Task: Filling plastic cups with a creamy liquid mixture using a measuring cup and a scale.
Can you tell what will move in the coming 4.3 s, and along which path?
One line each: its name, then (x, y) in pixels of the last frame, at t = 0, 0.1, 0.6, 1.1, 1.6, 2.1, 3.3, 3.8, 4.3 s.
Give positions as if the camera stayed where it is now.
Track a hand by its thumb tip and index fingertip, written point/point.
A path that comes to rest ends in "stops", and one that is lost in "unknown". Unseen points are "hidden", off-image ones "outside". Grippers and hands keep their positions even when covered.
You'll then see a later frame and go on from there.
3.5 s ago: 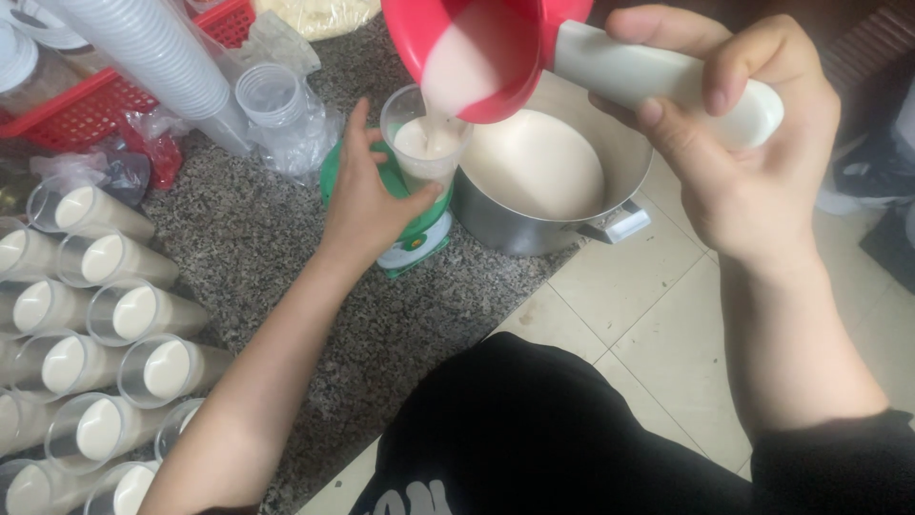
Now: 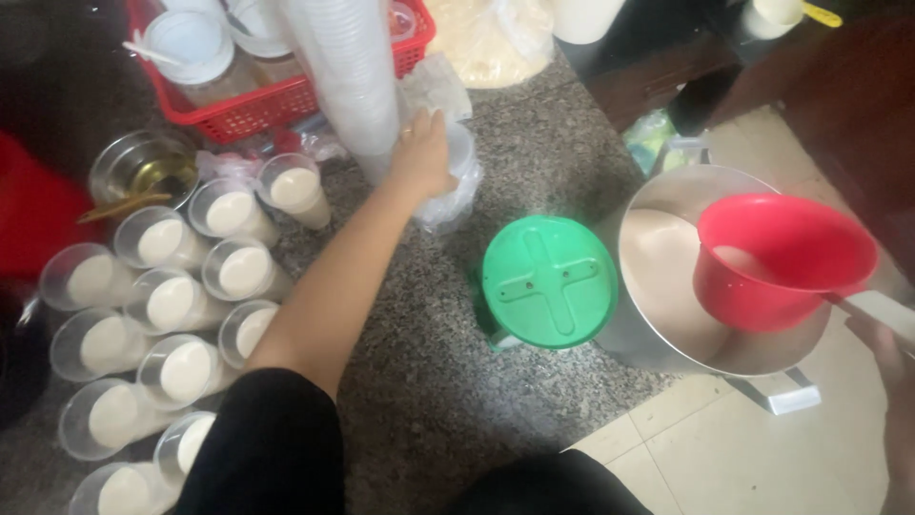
red ladle with white handle: hidden hidden (736, 276) (740, 266) (697, 296) (818, 242) outside outside outside
clear plastic cup: (452, 153) (451, 151) (447, 102) (592, 239) (672, 268) (693, 269) (670, 279) (672, 292) (672, 292)
left hand: (452, 180)/(435, 108) (450, 184)/(432, 108) (457, 125)/(418, 27) (599, 263)/(546, 139) (673, 292)/(616, 179) (687, 283)/(624, 186) (657, 303)/(578, 228) (552, 373)/(496, 323) (500, 406)/(458, 365)

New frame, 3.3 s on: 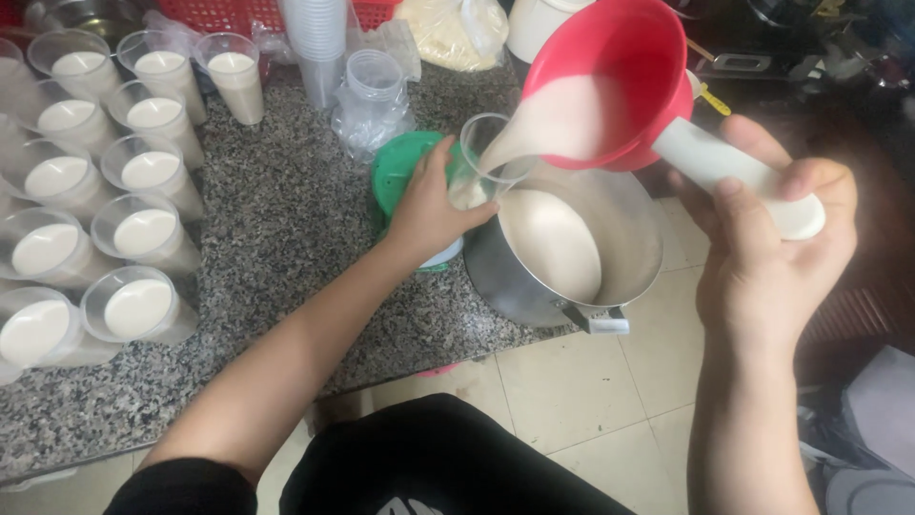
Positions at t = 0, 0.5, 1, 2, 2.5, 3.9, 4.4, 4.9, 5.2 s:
red ladle with white handle: (608, 83) (610, 90) (617, 97) (610, 109) (606, 119) (600, 111) (632, 184) (610, 218) (612, 221)
clear plastic cup: (488, 162) (485, 167) (485, 167) (485, 167) (485, 167) (485, 167) (486, 153) (448, 131) (287, 98)
left hand: (492, 208)/(446, 134) (399, 245)/(368, 201) (349, 260)/(327, 226) (329, 268)/(310, 240) (335, 270)/(314, 242) (359, 272)/(339, 243) (496, 196)/(455, 102) (468, 144)/(425, 26) (311, 101)/outside
right hand: (734, 183)/(785, 175) (727, 182)/(785, 175) (723, 184)/(782, 183) (697, 187)/(750, 197) (683, 192)/(734, 202) (695, 189)/(746, 199) (743, 273)/(755, 281) (705, 287)/(715, 293) (692, 284)/(680, 268)

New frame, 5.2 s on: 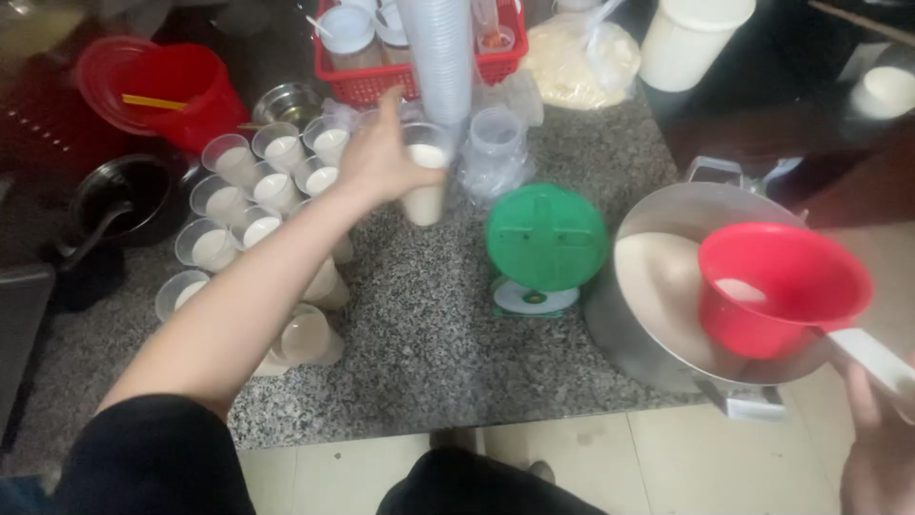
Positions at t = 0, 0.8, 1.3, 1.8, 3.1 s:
red ladle with white handle: (782, 289) (760, 307) (735, 291) (774, 300) (738, 281)
clear plastic cup: (423, 172) (383, 196) (369, 187) stops
clear plastic cup: (495, 140) (495, 140) (495, 140) (508, 147) (611, 214)
left hand: (443, 177)/(395, 82) (390, 204)/(358, 133) (436, 182)/(417, 129) (500, 165)/(500, 115) (623, 249)/(609, 127)
right hand: (913, 383)/(893, 358) (838, 433)/(824, 400) (863, 413)/(858, 388) (903, 468)/outside (875, 379)/(908, 382)

